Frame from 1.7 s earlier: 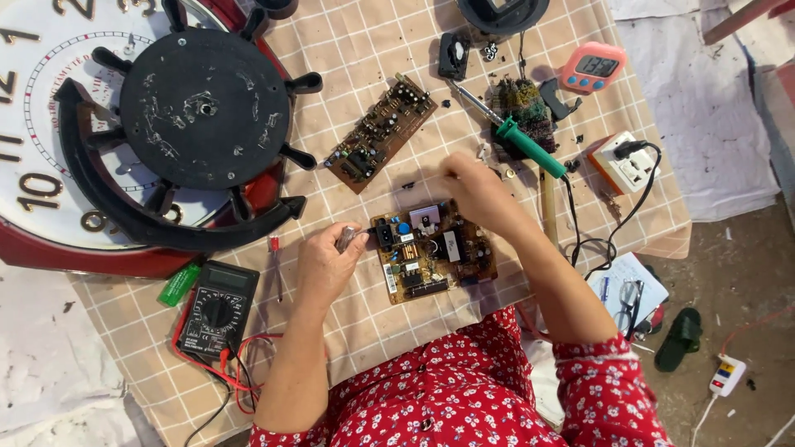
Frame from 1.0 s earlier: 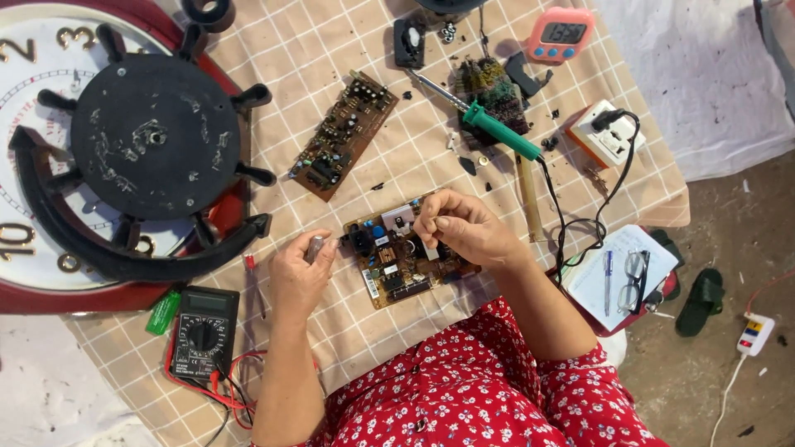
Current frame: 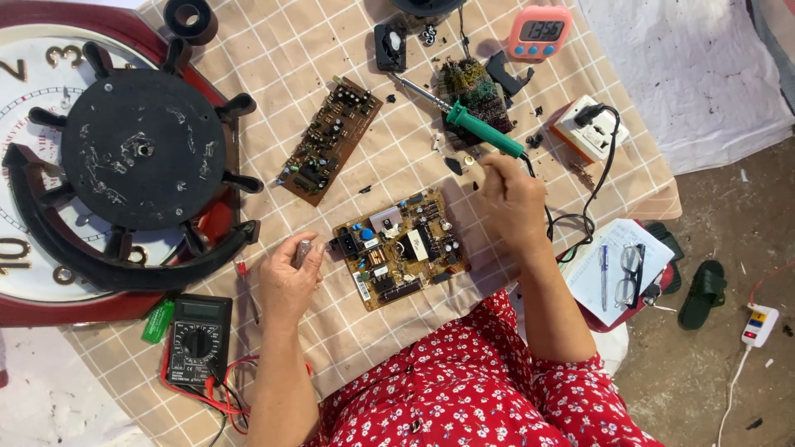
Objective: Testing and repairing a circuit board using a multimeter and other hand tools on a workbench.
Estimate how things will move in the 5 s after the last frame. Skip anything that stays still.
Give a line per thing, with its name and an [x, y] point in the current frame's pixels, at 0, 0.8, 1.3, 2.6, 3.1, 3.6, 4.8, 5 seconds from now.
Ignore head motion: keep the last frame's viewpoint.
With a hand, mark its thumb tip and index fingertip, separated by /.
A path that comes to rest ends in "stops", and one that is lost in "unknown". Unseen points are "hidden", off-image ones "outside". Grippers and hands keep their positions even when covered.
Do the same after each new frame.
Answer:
clear and yellow tester screwdriver: [303, 252] [322, 252] [307, 260] hidden hidden hidden hidden hidden
left hand: [318, 247]/[314, 237] [335, 256]/[325, 246] [322, 250]/[317, 249] [321, 243]/[325, 238] [325, 245]/[331, 240] stops
right hand: [487, 170]/[480, 165] [488, 223]/[480, 223] [485, 222]/[477, 224] stops

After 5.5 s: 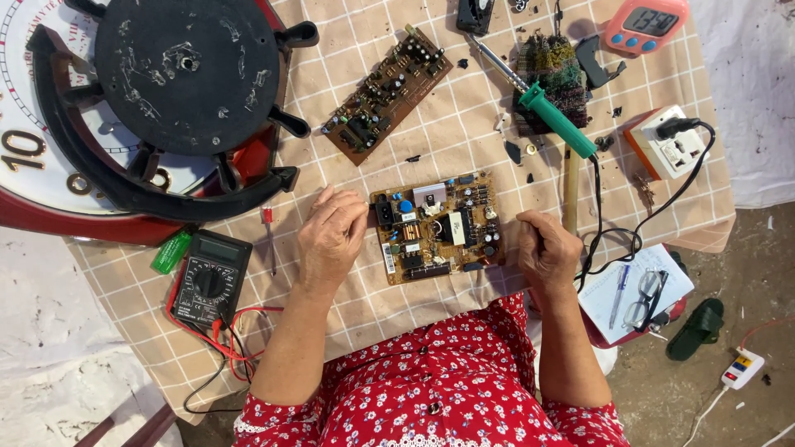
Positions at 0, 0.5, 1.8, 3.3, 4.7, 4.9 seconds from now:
clear and yellow tester screwdriver: hidden hidden [346, 218] [329, 214] [349, 216] [354, 216]
left hand: [367, 207]/[367, 210] [364, 207]/[366, 211] [361, 211]/[365, 213] [336, 234]/[322, 204] [360, 221]/[351, 194] [362, 220]/[357, 202]

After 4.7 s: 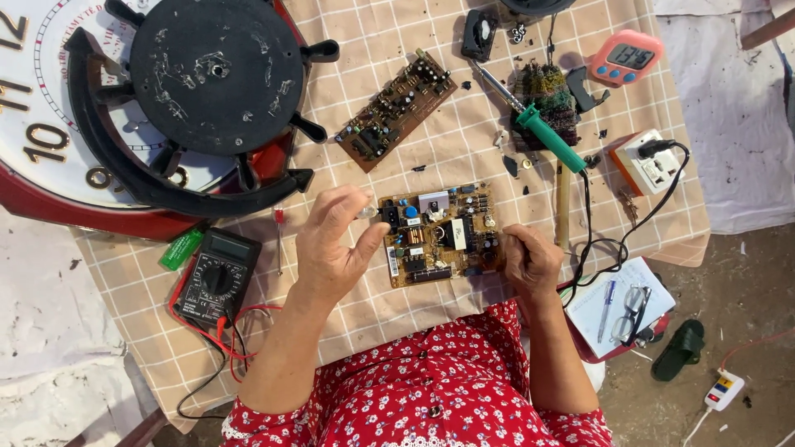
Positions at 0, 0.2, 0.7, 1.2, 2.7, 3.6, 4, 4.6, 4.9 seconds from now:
clear and yellow tester screwdriver: [368, 214] [373, 214] [384, 208] [383, 209] [377, 204] [399, 198] [365, 195] [364, 189] [376, 183]
tan power supply circuit board: [441, 235] [441, 235] [441, 235] [441, 235] [441, 235] [441, 235] [440, 235] [439, 224] [437, 216]
left hand: [378, 219]/[370, 194] [380, 219]/[376, 201] [386, 215]/[389, 198] [393, 219]/[390, 196] [383, 210]/[380, 193] [409, 203]/[394, 175] [375, 195]/[360, 175] [368, 189]/[358, 168] [374, 185]/[366, 164]
right hand: [511, 234]/[503, 233] [510, 234]/[503, 233] [508, 232]/[501, 232] [507, 231]/[501, 230] [498, 233]/[495, 223] [492, 236]/[492, 229] [480, 274]/[484, 250] [474, 260]/[477, 242] [462, 253]/[471, 245]

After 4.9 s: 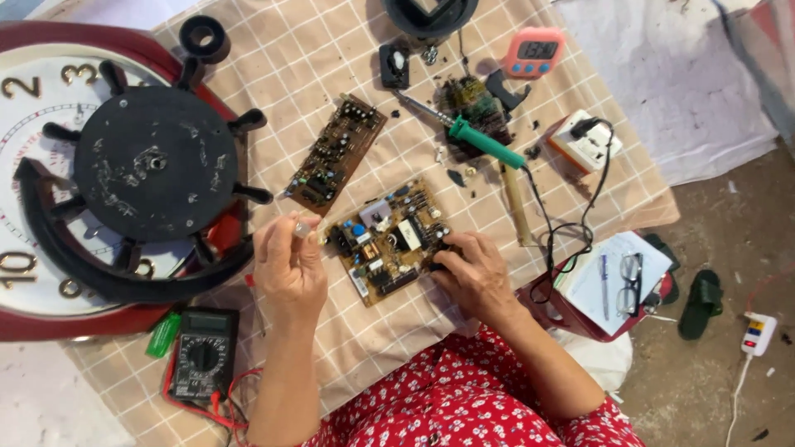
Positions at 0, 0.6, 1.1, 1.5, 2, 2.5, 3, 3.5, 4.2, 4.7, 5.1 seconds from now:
clear and yellow tester screwdriver: [309, 231] [283, 242] [276, 246] [291, 243] [289, 243] [303, 243] stops
left hand: [309, 234]/[295, 216] [279, 243]/[252, 225] [274, 248]/[247, 230] [293, 246]/[274, 229] [292, 247]/[279, 232] [305, 249]/[299, 234] [311, 246]/[301, 237] [314, 244]/[301, 236] [303, 248]/[297, 239] [304, 248]/[293, 238] [313, 241]/[302, 233]
right hand: [430, 269]/[436, 259] [475, 250]/[467, 238] [485, 250]/[476, 244] [462, 250]/[455, 246] stops

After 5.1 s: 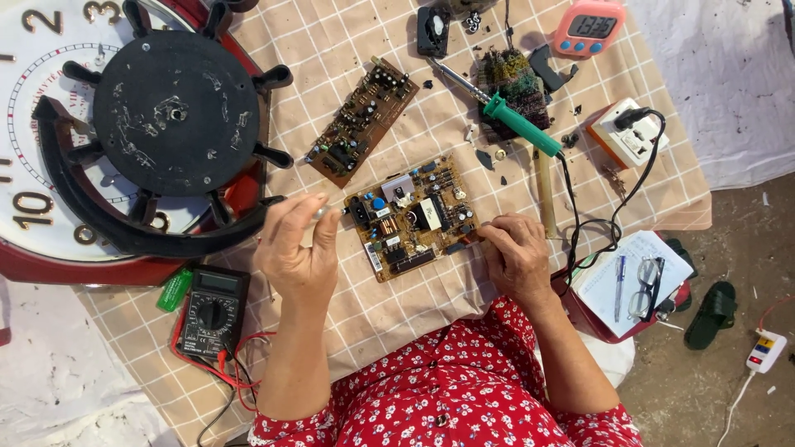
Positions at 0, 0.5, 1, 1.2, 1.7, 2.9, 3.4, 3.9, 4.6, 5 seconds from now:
left hand: [336, 210]/[325, 201] [299, 209]/[311, 181] [310, 203]/[317, 202] [299, 209]/[321, 200] [300, 214]/[319, 198] [297, 215]/[329, 200] [299, 213]/[327, 201] [319, 197]/[317, 171] [311, 208]/[320, 189] [301, 204]/[330, 195]

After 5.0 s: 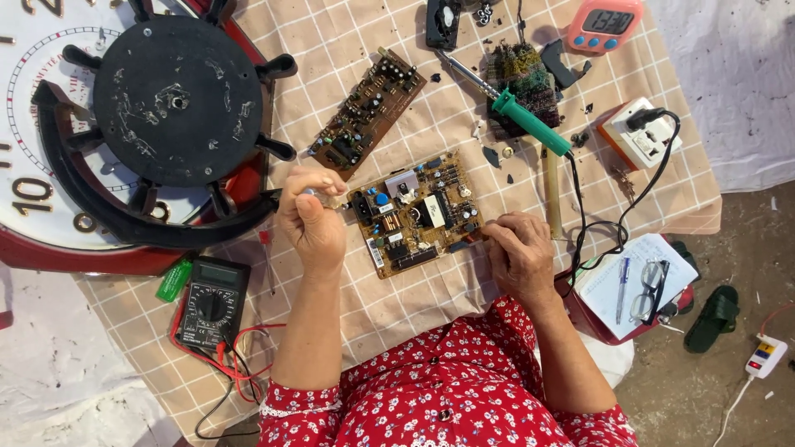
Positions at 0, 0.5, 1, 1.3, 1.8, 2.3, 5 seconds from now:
clear and yellow tester screwdriver: [324, 199] [325, 203] [334, 203] [339, 203] [338, 206] [338, 208] [338, 255]
left hand: [300, 199]/[330, 190] [284, 204]/[306, 191] [326, 201]/[344, 226] [318, 184]/[337, 192] [315, 195]/[337, 221] [309, 195]/[334, 209] unknown
right hand: [493, 235]/[483, 233] [492, 234]/[482, 232] [493, 235]/[483, 232] [492, 235]/[483, 233] [492, 235]/[483, 233] [490, 235]/[481, 232] [522, 211]/[506, 206]

